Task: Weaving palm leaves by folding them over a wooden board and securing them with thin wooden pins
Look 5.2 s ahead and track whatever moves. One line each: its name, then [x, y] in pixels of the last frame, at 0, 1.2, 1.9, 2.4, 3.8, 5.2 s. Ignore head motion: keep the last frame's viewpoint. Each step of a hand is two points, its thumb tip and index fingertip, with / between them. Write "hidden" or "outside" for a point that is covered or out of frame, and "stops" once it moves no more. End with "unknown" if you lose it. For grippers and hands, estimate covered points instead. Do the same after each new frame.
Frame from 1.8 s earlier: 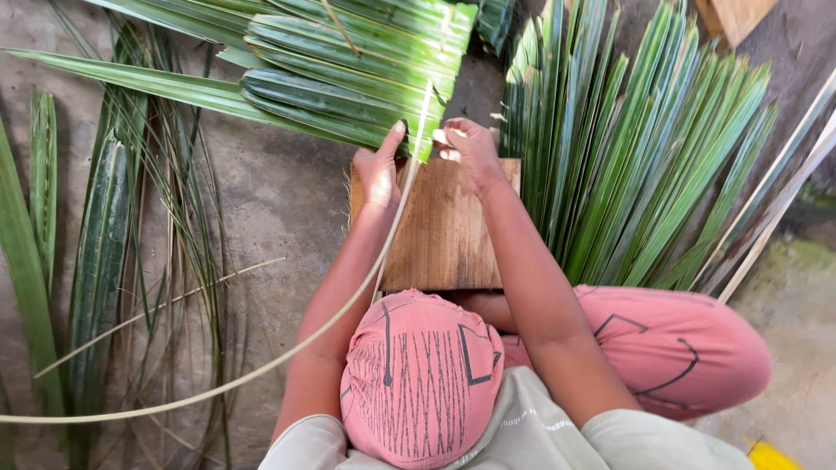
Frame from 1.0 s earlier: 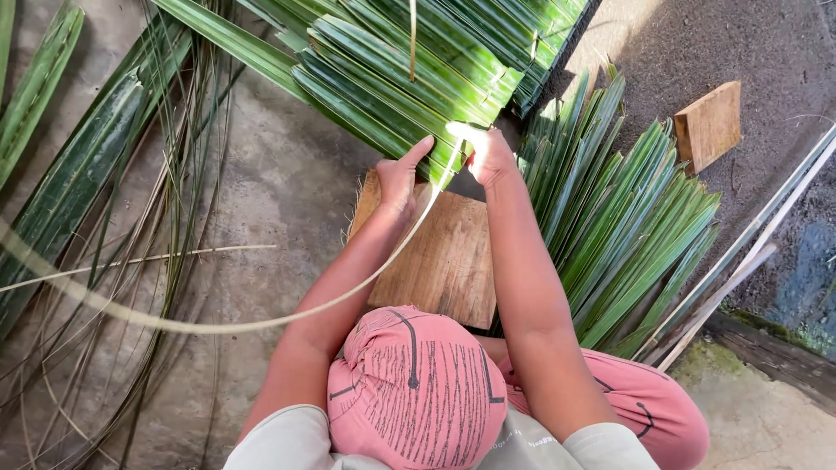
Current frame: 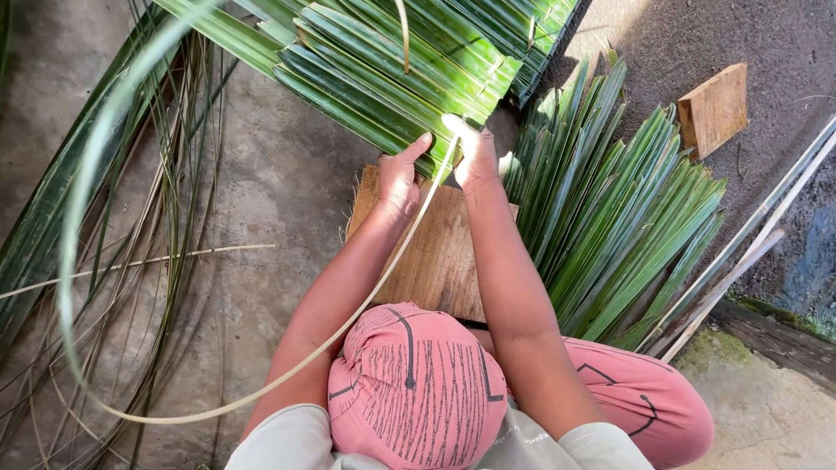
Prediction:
folded palm leaf panel on a stick: [395, 78] [396, 81] [401, 82] [400, 81] [401, 79] [379, 68]
long thin stitching strip: [68, 339] [161, 424] [165, 413] [179, 421] [44, 322] [517, 253]
right hand: [440, 117]/[455, 108] [467, 144]/[460, 140] [435, 181]/[438, 184] [458, 158]/[462, 160] [446, 123]/[455, 118] [429, 51]/[427, 49]

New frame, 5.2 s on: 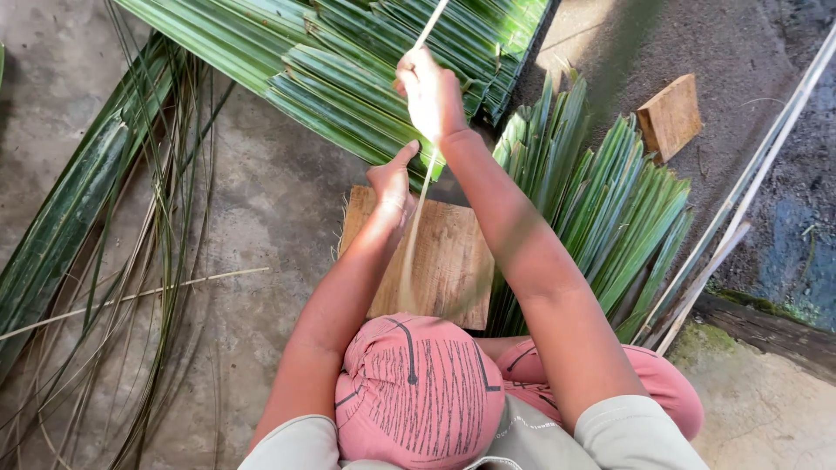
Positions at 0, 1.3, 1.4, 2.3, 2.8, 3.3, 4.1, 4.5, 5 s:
folded palm leaf panel on a stick: [359, 94] [371, 97] [372, 97] [375, 96] [381, 91] stops
long thin stitching strip: [503, 255] [358, 384] [300, 414] [319, 352] [252, 346] [353, 403] [288, 416] [85, 399] [69, 406]
left hand: [410, 146]/[403, 144] [414, 144]/[398, 148] [415, 143]/[399, 148] [420, 146]/[406, 149] [413, 148]/[401, 150] [430, 157]/[418, 160] [414, 162]/[401, 170] [419, 158]/[406, 164] [421, 158]/[403, 162]
right hand: [404, 74]/[402, 73] [445, 154]/[448, 159] [445, 153]/[448, 156] [431, 153]/[438, 158] [432, 166]/[435, 171] [429, 166]/[430, 161] [441, 156]/[438, 144] [460, 160]/[440, 160] [433, 161]/[423, 166]

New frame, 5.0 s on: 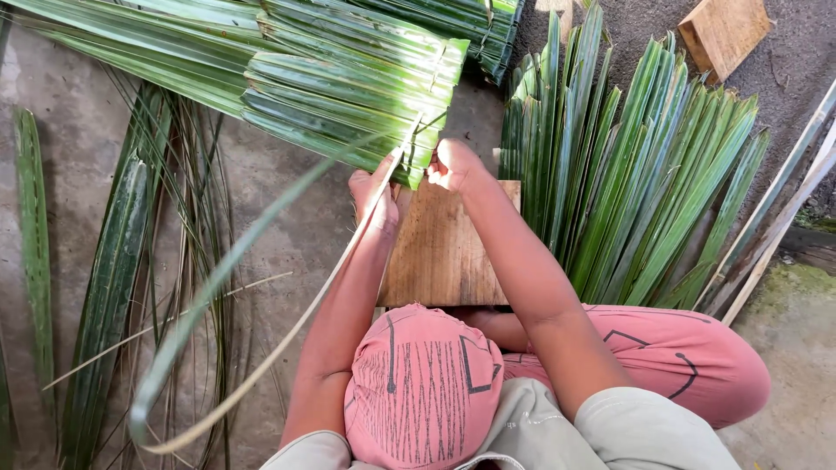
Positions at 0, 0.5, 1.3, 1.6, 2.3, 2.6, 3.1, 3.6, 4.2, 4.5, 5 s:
folded palm leaf panel on a stick: [350, 86] [354, 89] [363, 94] [357, 71] [362, 66] [354, 61] [346, 66] [348, 56] [353, 54] [365, 79] [363, 66]
long thin stitching strip: [138, 418] [173, 423] [423, 393] [414, 404] [422, 84] [275, 280] [308, 254] [412, 172] [408, 174] [333, 170] [410, 80]
left hand: [402, 146]/[388, 153] [409, 149]/[393, 157] [411, 154]/[395, 160] [413, 121]/[400, 124] [410, 123]/[404, 135] [403, 125]/[402, 134] [384, 107]/[373, 125] [388, 102]/[375, 114] [386, 113]/[376, 115] [390, 124]/[400, 132] [420, 130]/[408, 135]
right hand: [432, 140]/[421, 148] [430, 148]/[418, 147] [436, 140]/[425, 134] [458, 133]/[460, 123] [374, 232]/[377, 226] [306, 431]/[312, 434] [240, 159]/[232, 148] [343, 110]/[344, 105] [351, 119]/[346, 115] [621, 136]/[650, 118] [408, 164]/[411, 167]

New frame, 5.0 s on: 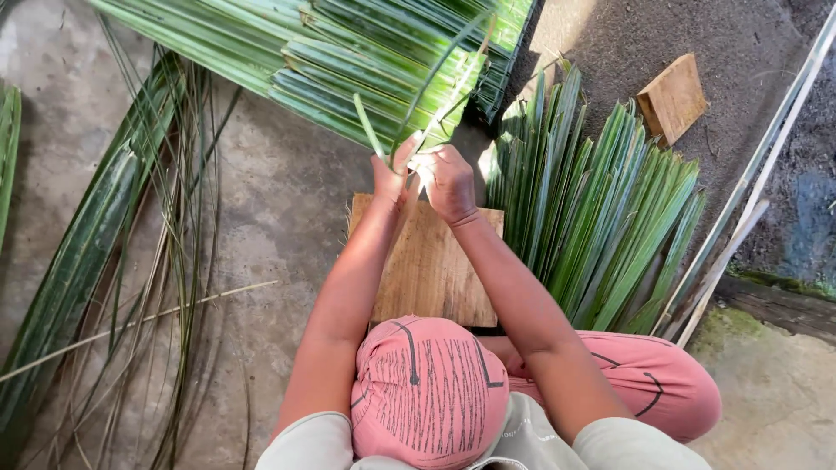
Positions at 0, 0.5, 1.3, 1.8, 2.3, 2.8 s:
folded palm leaf panel on a stick: [374, 76] [377, 78] [384, 80] [383, 82] [400, 77] [393, 72]
long thin stitching strip: [425, 85] [352, 178] [320, 130] [304, 172] [404, 44] [403, 44]
left hand: [420, 140]/[406, 145] [418, 140]/[408, 145] [427, 138]/[412, 137] [431, 136]/[413, 137] [443, 126]/[423, 134] [434, 135]/[420, 139]
right hand: [413, 161]/[416, 165] [401, 197]/[420, 181] [424, 174]/[435, 174] [395, 262]/[392, 234] [423, 207]/[427, 209] [424, 170]/[429, 174]

